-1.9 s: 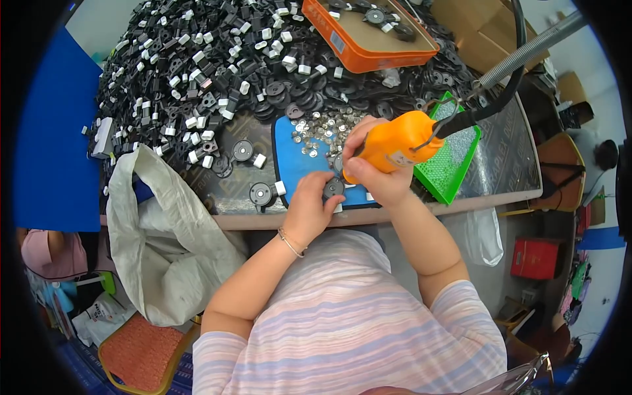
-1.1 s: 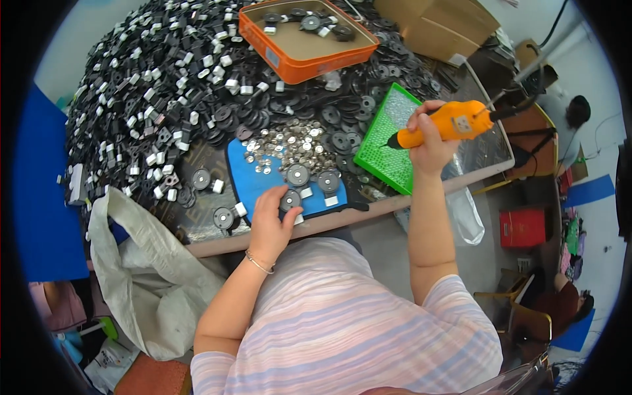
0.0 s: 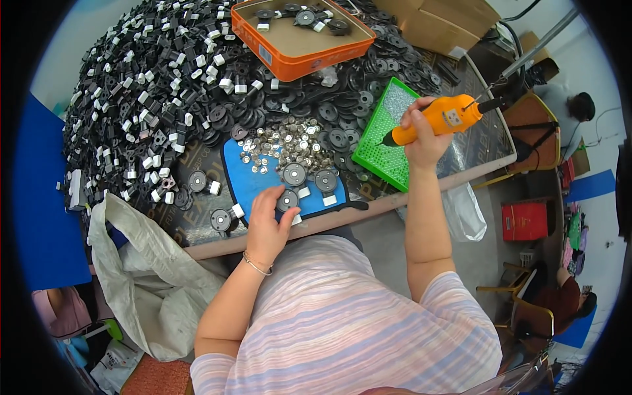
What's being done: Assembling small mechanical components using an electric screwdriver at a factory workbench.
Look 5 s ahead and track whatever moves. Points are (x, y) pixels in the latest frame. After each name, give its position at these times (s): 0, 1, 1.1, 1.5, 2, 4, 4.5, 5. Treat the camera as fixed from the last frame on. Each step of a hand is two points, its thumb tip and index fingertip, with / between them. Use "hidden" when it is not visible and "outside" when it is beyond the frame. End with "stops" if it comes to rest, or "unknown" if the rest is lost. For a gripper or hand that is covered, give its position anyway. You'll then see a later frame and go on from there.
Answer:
orange electric screwdriver: (439, 118) (306, 158) (300, 159) (406, 130) (439, 116) (335, 171) (322, 181) (404, 142)
right hand: (412, 112)/(423, 101) (264, 190)/(265, 169) (261, 193)/(261, 171) (367, 151)/(367, 119) (409, 111)/(422, 100) (285, 200)/(284, 173) (276, 212)/(274, 178) (382, 163)/(373, 125)

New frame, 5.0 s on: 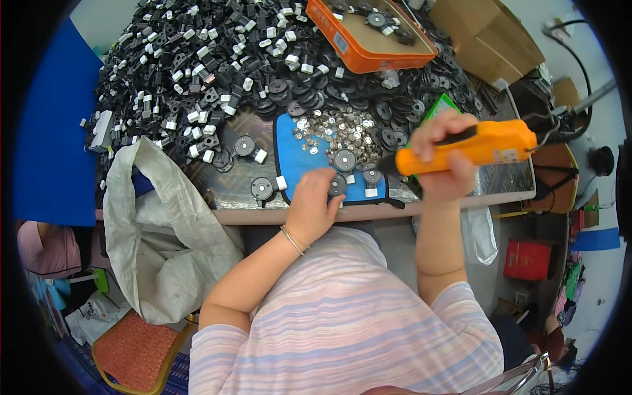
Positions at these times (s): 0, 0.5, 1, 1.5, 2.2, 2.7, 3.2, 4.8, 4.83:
orange electric screwdriver: (469, 147) (497, 165) (493, 153) (486, 143) (470, 146) (376, 132) (357, 132) (484, 145) (483, 145)
black disc assembly with white tip: (336, 186) (349, 172) stops
black disc assembly with white tip: (262, 189) (275, 188) (282, 182) (319, 180) (317, 181) (317, 181) (317, 181) (308, 182) (307, 181)
left hand: (343, 196)/(336, 171) (306, 195)/(269, 156) (295, 195)/(275, 150) (320, 203)/(321, 148) (322, 193)/(311, 168) (325, 195)/(314, 172) (326, 191)/(316, 171) (312, 194)/(305, 168) (312, 195)/(304, 168)
right hand: (449, 161)/(446, 127) (490, 160)/(494, 140) (470, 138)/(481, 131) (463, 131)/(475, 123) (431, 144)/(442, 126) (327, 149)/(333, 126) (314, 161)/(315, 141) (461, 135)/(472, 128) (461, 136)/(471, 129)

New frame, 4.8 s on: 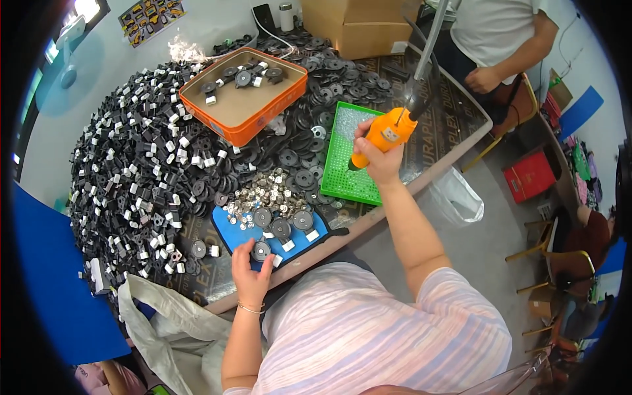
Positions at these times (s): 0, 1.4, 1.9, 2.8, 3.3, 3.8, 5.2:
orange electric screwdriver: (385, 133) (257, 227) (398, 133) (390, 134) (368, 174) (334, 196) (238, 222)
left hand: (271, 258)/(252, 242) (274, 253)/(260, 243) (274, 255)/(254, 241) (275, 256)/(254, 241) (307, 234)/(297, 217) (289, 242)/(285, 240) (279, 250)/(260, 243)
right hand: (358, 140)/(365, 126) (241, 258)/(235, 244) (369, 137)/(376, 121) (363, 139)/(369, 124) (345, 191)/(342, 159) (308, 218)/(304, 187) (223, 254)/(217, 238)

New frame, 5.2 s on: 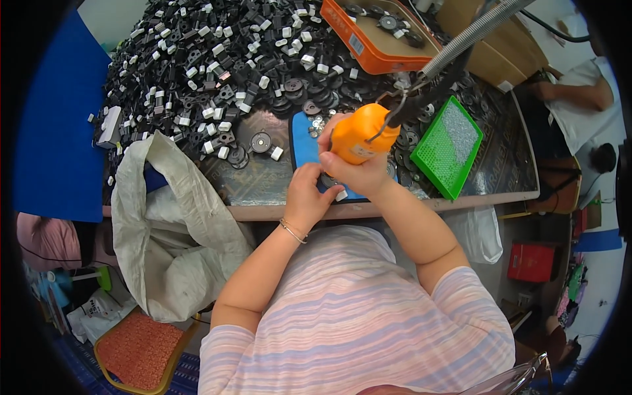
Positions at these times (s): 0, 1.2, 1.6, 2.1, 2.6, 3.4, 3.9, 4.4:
orange electric screwdriver: (363, 134) (522, 197) (512, 200) (509, 196) (509, 200) (510, 208) (512, 208) (501, 193)
green screw tray: (447, 147) (447, 147) (447, 147) (447, 147) (447, 147) (447, 147) (444, 148) (427, 158)
black disc assembly with white tip: (361, 168) (361, 168) (361, 168) (360, 170) (399, 80) hidden hidden hidden
black disc assembly with white tip: (329, 182) (290, 149) (379, 20) hidden hidden hidden hidden hidden
black disc assembly with white tip: (261, 143) (289, 136) (379, 13) hidden hidden hidden hidden hidden
black disc assembly with white tip: (351, 147) (351, 147) (351, 147) (350, 149) (385, 68) hidden hidden hidden
left hand: (341, 188)/(328, 171) (307, 157)/(300, 144) outside/(383, 2) (366, 191)/(372, 148) (402, 101)/(401, 61) (443, 77)/(455, 49) (407, 174)/(409, 172) (377, 164)/(382, 161)
right hand: (319, 157)/(327, 136) (507, 193)/(517, 180) (494, 197)/(504, 184) (490, 192)/(500, 178) (486, 198)/(498, 182) (489, 204)/(501, 192) (493, 206)/(503, 193) (484, 193)/(492, 177)

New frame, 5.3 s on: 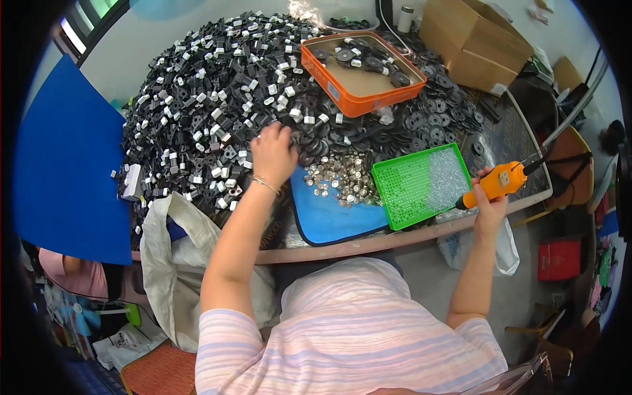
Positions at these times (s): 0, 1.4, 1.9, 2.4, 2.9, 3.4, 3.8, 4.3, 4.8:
orange electric screwdriver: (496, 184) (509, 178) (408, 157) stops
black bracket with white tip: hidden hidden hidden (316, 217) (328, 231) stops
black bracket with white tip: hidden hidden hidden (286, 231) (291, 223) (308, 225) stops
black bracket with white tip: hidden hidden hidden (291, 206) (291, 206) (288, 209) (290, 189) (276, 213) (276, 213)
black bracket with white tip: hidden hidden hidden hidden hidden (280, 231) (268, 235) (296, 240) (296, 235)
left hand: (291, 149)/(286, 127) (258, 136)/(250, 116) (310, 234)/(310, 198) (306, 244)/(281, 225) (299, 234)/(292, 237) (289, 235)/(275, 223) (273, 238)/(259, 217) (280, 230)/(275, 224) (298, 244)/(289, 234)
right hand: (476, 185)/(487, 169) (484, 178)/(494, 171) (348, 234)/(346, 210) (336, 218)/(323, 203) (341, 219)/(327, 203) (303, 211)/(292, 196) (305, 192)/(300, 182) (303, 190)/(297, 180) (290, 183)/(285, 171)

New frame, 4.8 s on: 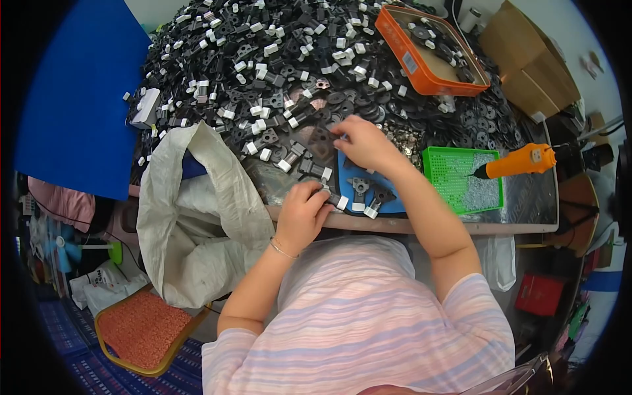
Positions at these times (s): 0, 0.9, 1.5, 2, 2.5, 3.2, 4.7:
orange electric screwdriver: (520, 162) (520, 162) (520, 162) (520, 162) (520, 162) (520, 162) (575, 214)
blue work mat: (357, 178) (357, 178) (357, 178) (357, 178) (357, 178) (389, 190) (368, 175)
black bracket with white tip: (314, 170) (309, 182) (301, 173) (303, 176) (305, 181) hidden hidden
black bracket with white tip: (324, 138) (334, 162) (337, 167) (337, 167) (337, 167) hidden hidden
black bracket with white tip: (291, 157) (291, 157) (312, 143) (331, 131) (316, 144) stops
left hand: (330, 209)/(324, 196) (292, 182)/(310, 168) (299, 178)/(301, 169) (299, 185)/(305, 174) (308, 176)/(305, 167) (377, 205)/(378, 196) (448, 205)/(451, 161)
right hand: (337, 142)/(334, 128) (347, 157)/(342, 149) (325, 144)/(312, 130) (322, 146)/(327, 129) (336, 144)/(332, 138) (419, 199)/(420, 190) (532, 218)/(549, 200)

